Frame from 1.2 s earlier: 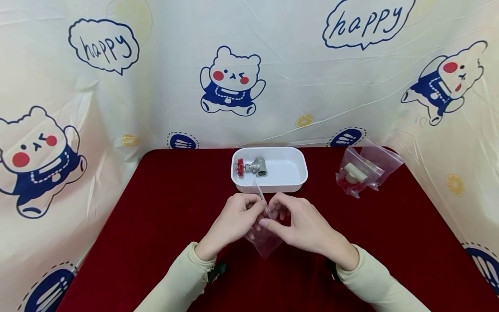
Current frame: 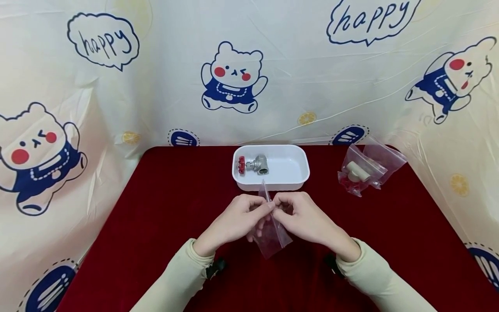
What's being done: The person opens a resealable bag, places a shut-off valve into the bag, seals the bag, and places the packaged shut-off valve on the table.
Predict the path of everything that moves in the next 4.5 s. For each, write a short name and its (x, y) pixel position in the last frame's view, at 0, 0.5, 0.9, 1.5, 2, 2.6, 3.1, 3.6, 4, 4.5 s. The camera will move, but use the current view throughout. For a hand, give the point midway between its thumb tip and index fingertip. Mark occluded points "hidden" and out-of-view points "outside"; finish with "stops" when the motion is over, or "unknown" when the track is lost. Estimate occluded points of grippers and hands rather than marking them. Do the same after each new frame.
left hand: (264, 214) (261, 218) (261, 217) (261, 215) (261, 212) (258, 212) (258, 214) (260, 210) (256, 209) (248, 208)
right hand: (264, 213) (266, 217) (264, 215) (265, 215) (265, 215) (267, 214) (265, 212) (264, 207) (267, 207) (273, 206)

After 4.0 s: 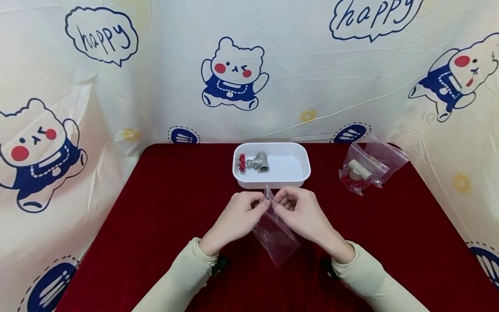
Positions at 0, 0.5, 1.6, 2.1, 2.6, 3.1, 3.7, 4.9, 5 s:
clear resealable plastic bag: (275, 232) (269, 226) (272, 226) (270, 224) (270, 225) (268, 222) (268, 220) (266, 214) (266, 213)
left hand: (257, 208) (249, 207) (267, 211) (263, 214) (261, 214) (257, 212) (254, 211) (264, 205) (264, 205)
right hand: (267, 206) (274, 205) (269, 199) (266, 213) (268, 215) (272, 220) (269, 224) stops

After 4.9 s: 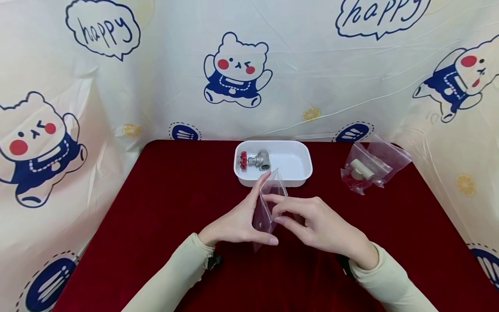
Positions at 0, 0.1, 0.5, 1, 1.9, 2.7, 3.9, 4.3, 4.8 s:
left hand: (266, 204) (267, 204) (272, 208) (266, 202) (266, 207) (266, 196) (261, 192) stops
right hand: (269, 222) (268, 222) (264, 218) (260, 225) (270, 221) (272, 219) (274, 153) (268, 148) (261, 150)

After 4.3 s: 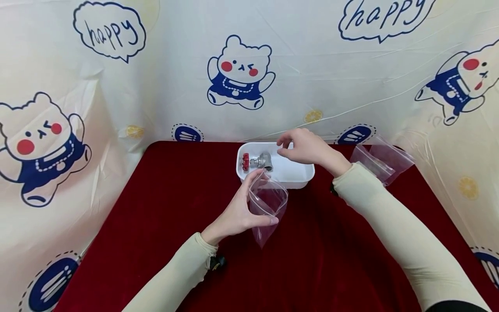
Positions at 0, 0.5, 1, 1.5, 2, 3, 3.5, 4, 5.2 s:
clear resealable plastic bag: (267, 208) (269, 208) (268, 208) (268, 208) (268, 204) (268, 201) stops
metal shut-off valve with red handwheel: (258, 161) (258, 161) (257, 162) (260, 162) (270, 165) (279, 168) (281, 169) (281, 169) (273, 162)
right hand: (271, 149) (264, 151) (258, 160) (263, 164) (271, 165) (275, 167) (278, 173) (276, 172) (268, 160)

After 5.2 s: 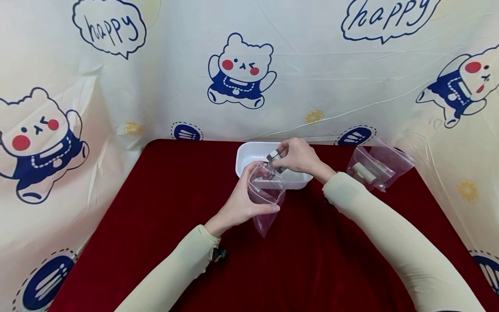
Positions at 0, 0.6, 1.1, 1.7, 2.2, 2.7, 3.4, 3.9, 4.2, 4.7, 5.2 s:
metal shut-off valve with red handwheel: (274, 162) (276, 159) (281, 157) (287, 152) (293, 146) (291, 149) (279, 163) (273, 170) (272, 171) (269, 176) (267, 178)
right hand: (268, 160) (274, 154) (278, 150) (284, 144) (291, 137) (288, 139) (276, 155) (270, 161) (268, 164) (268, 170) (263, 173)

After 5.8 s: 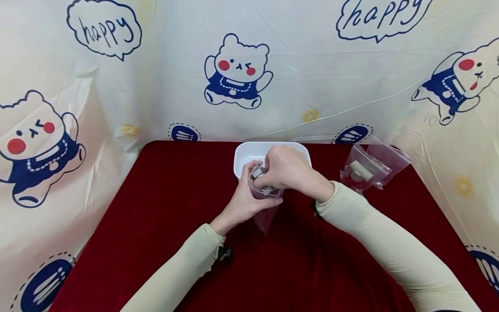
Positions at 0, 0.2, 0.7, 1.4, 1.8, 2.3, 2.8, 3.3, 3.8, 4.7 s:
clear resealable plastic bag: (266, 197) (266, 198) (265, 201) (261, 207) (260, 208) (259, 202) (260, 205) (260, 206) (261, 205) (271, 207)
metal shut-off valve with red handwheel: (264, 180) (263, 182) (260, 185) (256, 189) (256, 193) (256, 198) (257, 205) (258, 206) (257, 205) (270, 209)
left hand: (263, 181) (264, 181) (262, 181) (259, 186) (259, 188) (256, 183) (247, 178) (248, 181) (241, 181) (247, 193)
right hand: (261, 178) (261, 180) (258, 185) (253, 192) (253, 192) (251, 190) (264, 210) (274, 212) (277, 200) (289, 189)

